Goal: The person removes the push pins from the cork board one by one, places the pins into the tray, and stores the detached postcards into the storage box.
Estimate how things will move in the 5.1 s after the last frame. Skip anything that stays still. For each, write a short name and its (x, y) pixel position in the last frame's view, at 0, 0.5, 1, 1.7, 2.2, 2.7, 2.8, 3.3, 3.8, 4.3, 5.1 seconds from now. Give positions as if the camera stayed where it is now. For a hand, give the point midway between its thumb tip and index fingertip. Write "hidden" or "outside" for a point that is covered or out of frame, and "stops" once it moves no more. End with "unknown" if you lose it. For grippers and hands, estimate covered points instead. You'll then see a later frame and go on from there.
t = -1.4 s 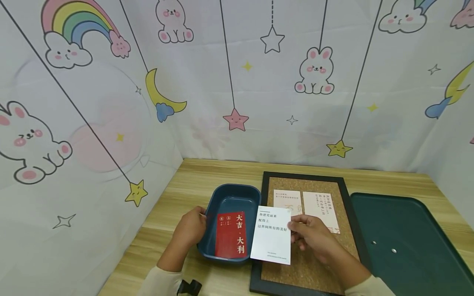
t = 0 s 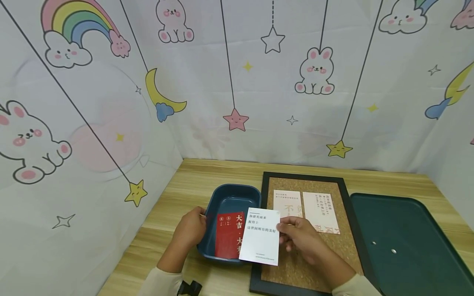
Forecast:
white postcard with dark text: (260, 236) (256, 236) (251, 235) (247, 235) (246, 235) (244, 235) (242, 232) (229, 232) stops
right hand: (271, 223) (268, 222) (263, 222) (260, 222) (258, 221) (250, 226) (246, 229) (237, 235) (241, 233) (248, 228) (265, 223)

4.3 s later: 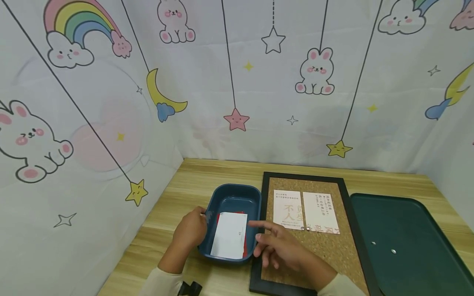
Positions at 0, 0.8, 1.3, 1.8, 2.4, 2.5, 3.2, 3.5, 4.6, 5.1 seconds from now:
left hand: (201, 212) (210, 211) (238, 215) (258, 223) (272, 226) (275, 227) (290, 235) (294, 236) (304, 238) (304, 238)
right hand: (248, 227) (265, 223) (280, 220) (294, 216) (305, 219) (306, 219) (306, 226) (304, 226) (304, 229) (305, 230)

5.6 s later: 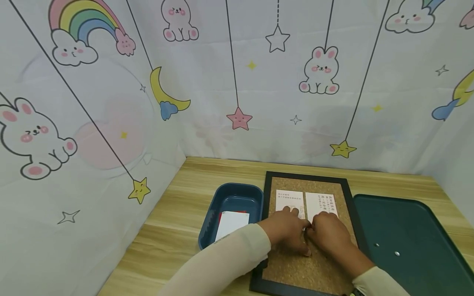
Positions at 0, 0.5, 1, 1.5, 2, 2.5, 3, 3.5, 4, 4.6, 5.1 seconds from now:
silver push pin: (310, 229) (310, 228) (309, 228) (309, 228) (309, 228) (312, 227) (319, 226) (322, 226) (325, 226) (338, 228) (350, 230)
right hand: (308, 230) (307, 230) (307, 230) (306, 230) (308, 230) (308, 231) (313, 227) (317, 227) (320, 227) (332, 226) (343, 229)

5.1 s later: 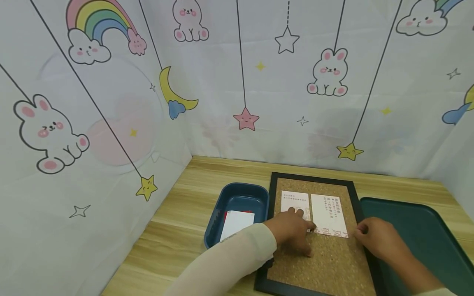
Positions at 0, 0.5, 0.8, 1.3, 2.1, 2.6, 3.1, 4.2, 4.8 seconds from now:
silver push pin: (356, 233) (364, 235) (371, 235) (378, 239) hidden hidden hidden hidden hidden
left hand: (310, 240) (310, 240) (310, 240) (310, 240) (310, 240) (310, 240) (310, 239) (310, 239) (306, 230)
right hand: (349, 231) (356, 233) (362, 234) (369, 236) (355, 231) (343, 229) (339, 228) (340, 218) (343, 220)

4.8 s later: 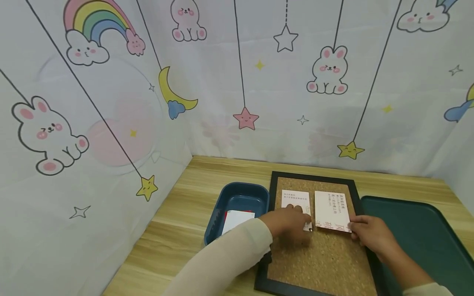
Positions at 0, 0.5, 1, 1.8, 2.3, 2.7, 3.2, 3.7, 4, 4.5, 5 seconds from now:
cream postcard with vertical red text: (333, 211) (334, 211) (332, 213) (332, 213) (332, 212) (331, 212) (329, 213) (326, 213) (321, 212) (316, 212) (310, 212)
left hand: (306, 229) (301, 217) (295, 204) (252, 193) (220, 192) (209, 200) (212, 208) stops
right hand: (344, 219) (345, 220) (344, 222) (342, 224) (342, 224) (341, 223) (340, 223) (336, 223) (332, 223) (327, 222) (321, 222)

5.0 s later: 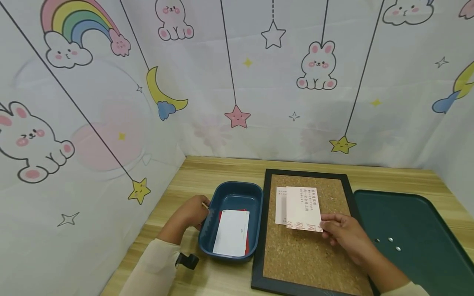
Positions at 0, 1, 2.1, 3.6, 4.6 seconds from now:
cream postcard with vertical red text: (304, 209) (294, 209) (285, 211) (272, 214) (264, 216)
right hand: (315, 218) (306, 219) (296, 220) (283, 223) (275, 225)

